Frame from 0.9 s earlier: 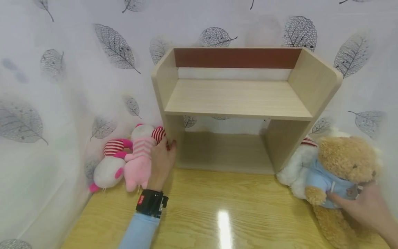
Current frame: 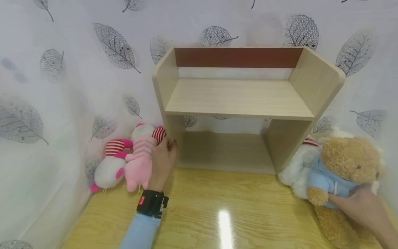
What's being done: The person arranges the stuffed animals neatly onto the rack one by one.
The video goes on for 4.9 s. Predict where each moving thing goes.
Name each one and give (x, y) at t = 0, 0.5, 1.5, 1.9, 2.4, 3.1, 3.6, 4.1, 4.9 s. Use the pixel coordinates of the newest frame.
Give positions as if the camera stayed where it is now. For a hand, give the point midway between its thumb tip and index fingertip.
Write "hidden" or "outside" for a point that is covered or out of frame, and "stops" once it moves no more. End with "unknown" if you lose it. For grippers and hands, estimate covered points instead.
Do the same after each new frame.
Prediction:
brown teddy bear in blue hoodie: (341, 183) (341, 185) (339, 184) (329, 184) (287, 173) (250, 154) (234, 145) (215, 140) (196, 136)
right hand: (339, 196) (344, 187) (344, 187) (326, 196) (285, 176) (249, 156) (233, 145) (219, 134) (203, 126)

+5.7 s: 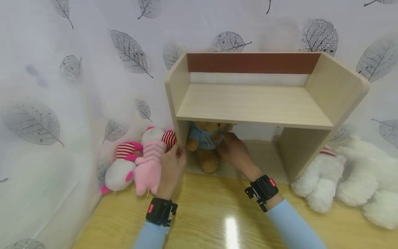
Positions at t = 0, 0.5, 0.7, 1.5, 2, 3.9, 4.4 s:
right hand: (217, 138) (209, 145) (208, 146) (237, 177) (262, 193) (382, 188) (384, 186)

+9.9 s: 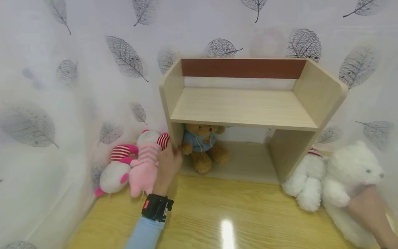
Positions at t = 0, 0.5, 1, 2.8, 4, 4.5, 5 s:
plain white teddy bear: (351, 190) (355, 192) (360, 195) (313, 193) (269, 170) (259, 155) (249, 148)

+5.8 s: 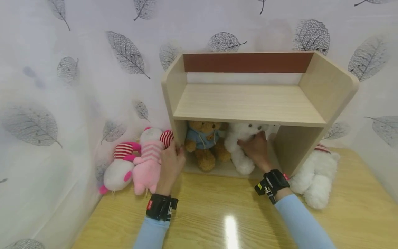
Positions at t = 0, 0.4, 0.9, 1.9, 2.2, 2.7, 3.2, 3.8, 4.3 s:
white teddy bear in striped sweater: (317, 175) (317, 175) (317, 175) (317, 175) (317, 175) (317, 175) (317, 175) (318, 178) (325, 176)
right hand: (248, 134) (243, 136) (243, 144) (251, 154) (260, 167) (291, 178) (330, 161) (331, 162) (336, 161)

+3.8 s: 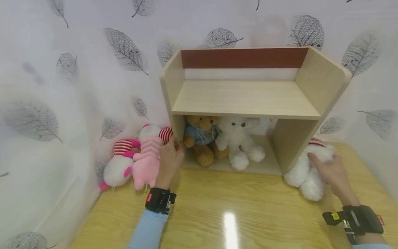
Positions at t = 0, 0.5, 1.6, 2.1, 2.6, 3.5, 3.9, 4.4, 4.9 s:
white teddy bear in striped sweater: (312, 168) (319, 166) (318, 164) hidden hidden (319, 168) (316, 170) (318, 170) (320, 167)
right hand: (326, 155) (331, 155) (333, 160) unknown

